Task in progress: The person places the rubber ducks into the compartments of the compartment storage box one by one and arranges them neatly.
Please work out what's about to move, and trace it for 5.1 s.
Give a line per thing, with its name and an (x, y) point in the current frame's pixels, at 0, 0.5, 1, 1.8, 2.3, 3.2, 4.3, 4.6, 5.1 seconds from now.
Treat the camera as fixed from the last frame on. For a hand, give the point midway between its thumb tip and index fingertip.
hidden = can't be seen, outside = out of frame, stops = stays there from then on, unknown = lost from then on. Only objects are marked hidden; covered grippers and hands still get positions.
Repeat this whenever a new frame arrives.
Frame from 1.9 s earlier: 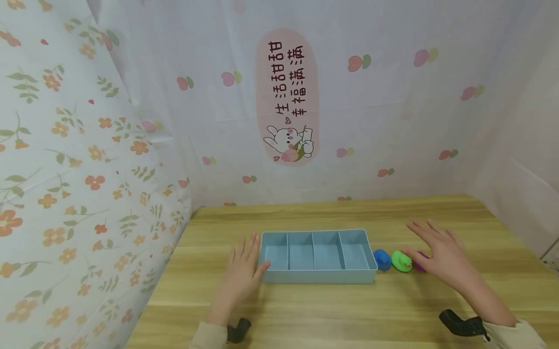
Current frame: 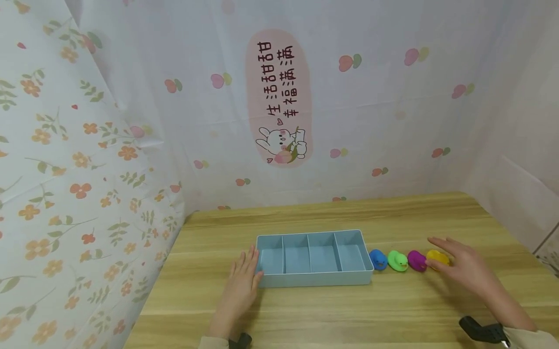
yellow rubber duck: (438, 259) (438, 259) (438, 259) (439, 260) (439, 259) (432, 251) (418, 242) (413, 240) (400, 238)
right hand: (432, 252) (438, 257) (440, 259) (443, 262) (443, 260) (439, 252) (425, 243) (417, 241) (405, 240)

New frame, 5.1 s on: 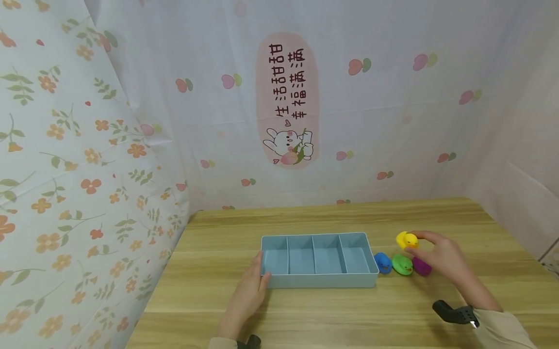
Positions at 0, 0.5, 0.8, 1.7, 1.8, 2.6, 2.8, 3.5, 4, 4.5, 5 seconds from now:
yellow rubber duck: (407, 240) (391, 239) (380, 240) (355, 240) (352, 241) (333, 240) (324, 241) (298, 247) (278, 250) (274, 254) (271, 257)
right hand: (411, 243) (395, 241) (385, 242) (359, 242) (357, 242) (338, 241) (328, 242) (301, 250) (281, 253) (277, 256) (275, 259)

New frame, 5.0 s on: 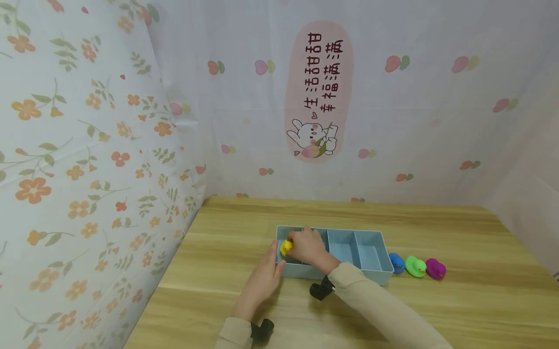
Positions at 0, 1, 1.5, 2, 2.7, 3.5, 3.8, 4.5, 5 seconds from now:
right hand: (290, 250) (290, 252) (293, 244) (302, 239) (326, 234) (356, 233) (365, 232) (401, 239) (423, 249)

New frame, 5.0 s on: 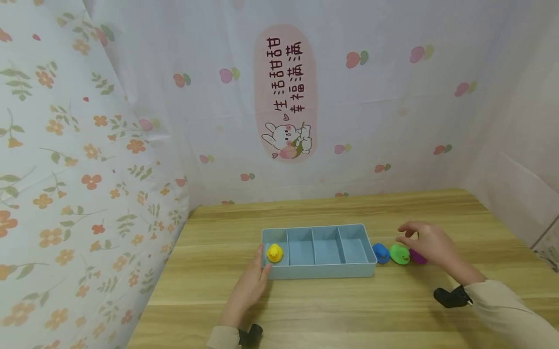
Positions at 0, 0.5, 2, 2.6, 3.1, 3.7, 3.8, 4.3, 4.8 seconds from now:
purple rubber duck: (418, 257) (418, 257) (421, 253) (419, 245) (409, 238) (399, 237) (396, 237) (379, 230) (361, 229)
right hand: (402, 237) (413, 244) (425, 255) (422, 247) (414, 241) (404, 240) (402, 240) (384, 234) (366, 231)

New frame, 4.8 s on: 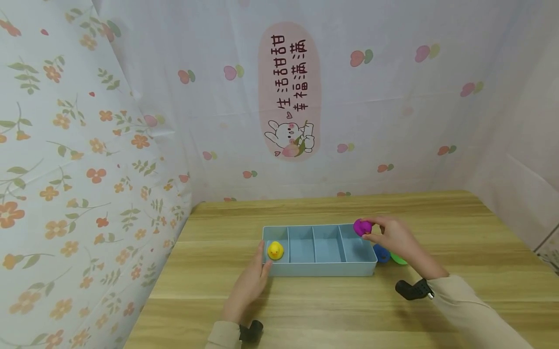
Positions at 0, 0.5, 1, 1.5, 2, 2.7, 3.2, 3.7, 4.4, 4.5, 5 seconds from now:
purple rubber duck: (362, 228) (350, 229) (332, 229) (316, 234) (303, 239) (300, 249) stops
right hand: (367, 231) (352, 232) (334, 232) (316, 237) (305, 243) (302, 251) (301, 253) (301, 252) (305, 241) (307, 239) (320, 236)

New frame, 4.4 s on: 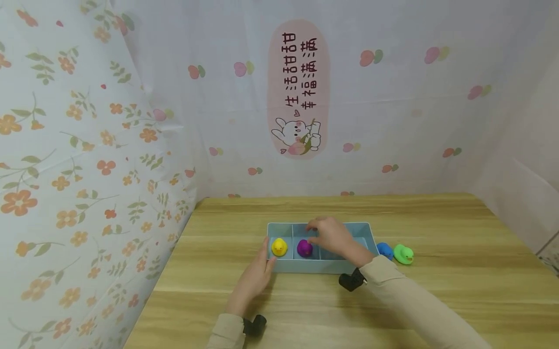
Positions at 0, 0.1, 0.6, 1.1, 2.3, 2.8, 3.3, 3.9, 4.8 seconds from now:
green rubber duck: (404, 254) (404, 254) (404, 254) (404, 254) (404, 254) (404, 254) (404, 252) (405, 253) (405, 241)
right hand: (310, 238) (312, 237) (325, 234) (344, 232) (393, 236) (403, 247) (405, 254) (407, 255) (408, 244)

